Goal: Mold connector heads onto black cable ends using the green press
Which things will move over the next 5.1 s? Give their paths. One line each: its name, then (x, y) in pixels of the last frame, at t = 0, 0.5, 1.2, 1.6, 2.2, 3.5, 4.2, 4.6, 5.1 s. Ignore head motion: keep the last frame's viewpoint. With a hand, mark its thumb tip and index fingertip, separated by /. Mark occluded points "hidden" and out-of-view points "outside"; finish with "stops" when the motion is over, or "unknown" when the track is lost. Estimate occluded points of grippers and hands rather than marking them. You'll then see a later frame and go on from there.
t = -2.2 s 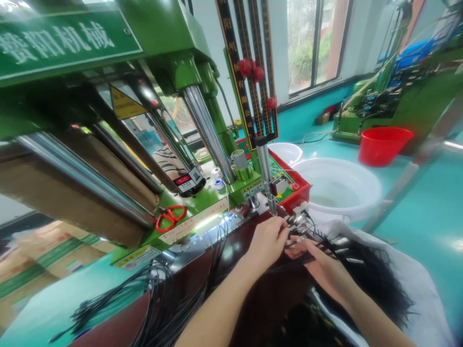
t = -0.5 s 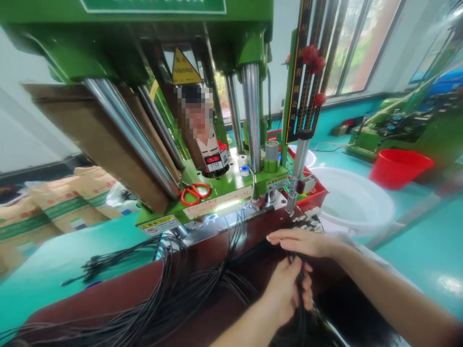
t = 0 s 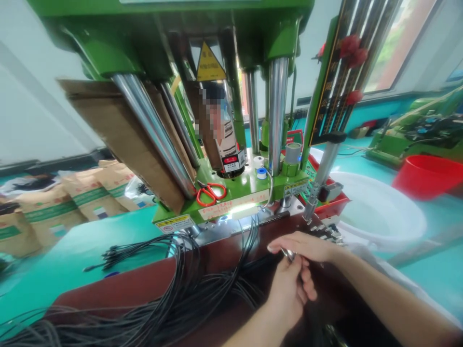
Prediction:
bunch of black cables with metal plugs: (295, 272) (284, 262) (299, 273) (296, 272) (295, 275) (286, 274) (287, 276) stops
metal connector holder bar: hidden (272, 227) (304, 237) (300, 236) (301, 240) (299, 246) (297, 247) (297, 248) (298, 251)
left hand: (299, 250)/(301, 260) (287, 242)/(290, 253) (321, 264)/(309, 272) (304, 254)/(303, 260) (311, 258)/(306, 268) (288, 246)/(292, 257) (292, 249)/(289, 259) (284, 244)/(285, 260) (288, 246)/(286, 266)
right hand: (281, 236)/(271, 240) (290, 227)/(283, 227) (320, 250)/(308, 244) (319, 255)/(308, 244) (321, 260)/(308, 248) (320, 262)/(307, 251) (320, 265)/(307, 253) stops

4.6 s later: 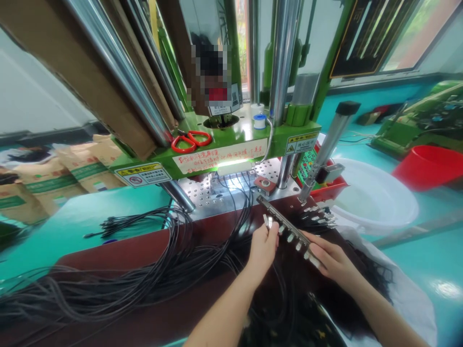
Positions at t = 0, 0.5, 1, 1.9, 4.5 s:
bunch of black cables with metal plugs: (277, 251) (277, 253) (277, 258) (278, 261) (256, 237)
bunch of black cables with molded heads: (243, 207) (243, 207) (243, 207) (243, 207) (238, 198)
metal connector holder bar: (289, 227) (289, 229) (289, 234) (294, 238) (248, 221)
left hand: (277, 222)/(276, 236) (280, 224)/(276, 242) (281, 226)/(272, 244) (275, 226)/(267, 248) (241, 185)/(243, 188)
right hand: (310, 242)/(298, 232) (311, 243)/(299, 234) (311, 249)/(297, 236) (313, 244)/(302, 238) (241, 177)/(239, 177)

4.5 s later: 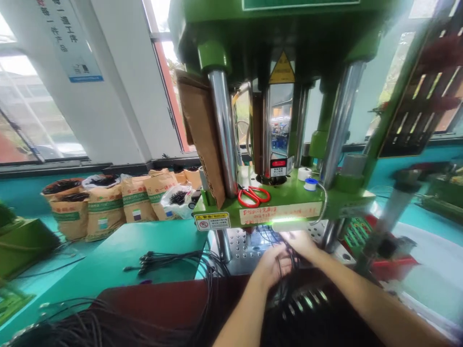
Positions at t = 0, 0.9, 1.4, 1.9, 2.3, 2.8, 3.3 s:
bunch of black cables with molded heads: (285, 260) (285, 265) (289, 257) (308, 275) outside (147, 269) (183, 271)
metal connector holder bar: hidden hidden hidden (280, 231) (282, 236) (298, 264) (289, 266)
left hand: (285, 243)/(286, 247) (282, 240)/(288, 246) (279, 237)/(289, 241) (302, 251)/(309, 254) outside (157, 253)/(149, 258) (211, 268)/(213, 270)
right hand: (285, 234)/(282, 232) (328, 259)/(323, 255) unknown

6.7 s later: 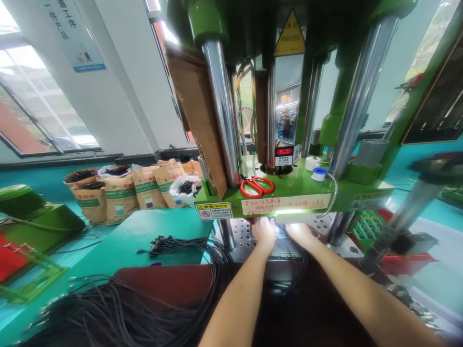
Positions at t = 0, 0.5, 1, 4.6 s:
bunch of black cables with metal plugs: (287, 249) (287, 246) (290, 248) (298, 262)

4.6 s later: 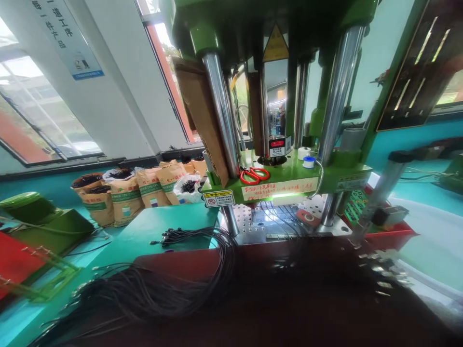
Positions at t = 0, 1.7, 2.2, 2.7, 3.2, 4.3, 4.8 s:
bunch of black cables with metal plugs: hidden hidden hidden (358, 276) (358, 276) (347, 266) (359, 268)

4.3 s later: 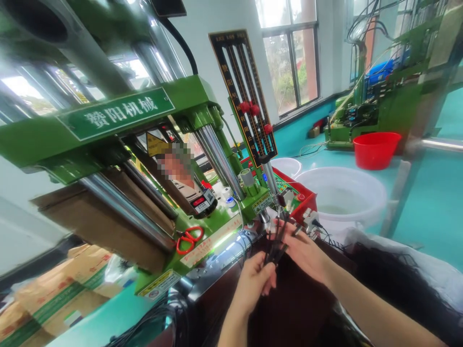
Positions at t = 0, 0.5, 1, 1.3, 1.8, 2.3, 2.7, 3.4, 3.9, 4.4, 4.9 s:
metal connector holder bar: hidden hidden hidden hidden hidden hidden hidden (260, 234) (274, 246) (286, 244) (287, 240)
bunch of black cables with metal plugs: (273, 253) (281, 248) (288, 241) (295, 244) (297, 234) (299, 236) (315, 274) (280, 272) (284, 273) (297, 279) (289, 277)
left hand: (275, 262)/(273, 271) (274, 245)/(280, 251) (288, 235)/(294, 241) (303, 234)/(308, 244) (304, 236)/(303, 243) (306, 236)/(303, 241) (322, 268)/(317, 268) (274, 253)/(282, 263) (283, 255)/(289, 265) (304, 263)/(304, 274) (288, 258)/(288, 267)
right hand: (285, 237)/(276, 226) (288, 231)/(280, 229) (293, 227)/(283, 221) (298, 227)/(286, 217) (304, 234)/(302, 239) (319, 218)/(319, 224) (297, 240)/(285, 244) (265, 235)/(258, 235) (294, 253)/(292, 257) (300, 250)/(297, 262) (302, 252)/(295, 248)

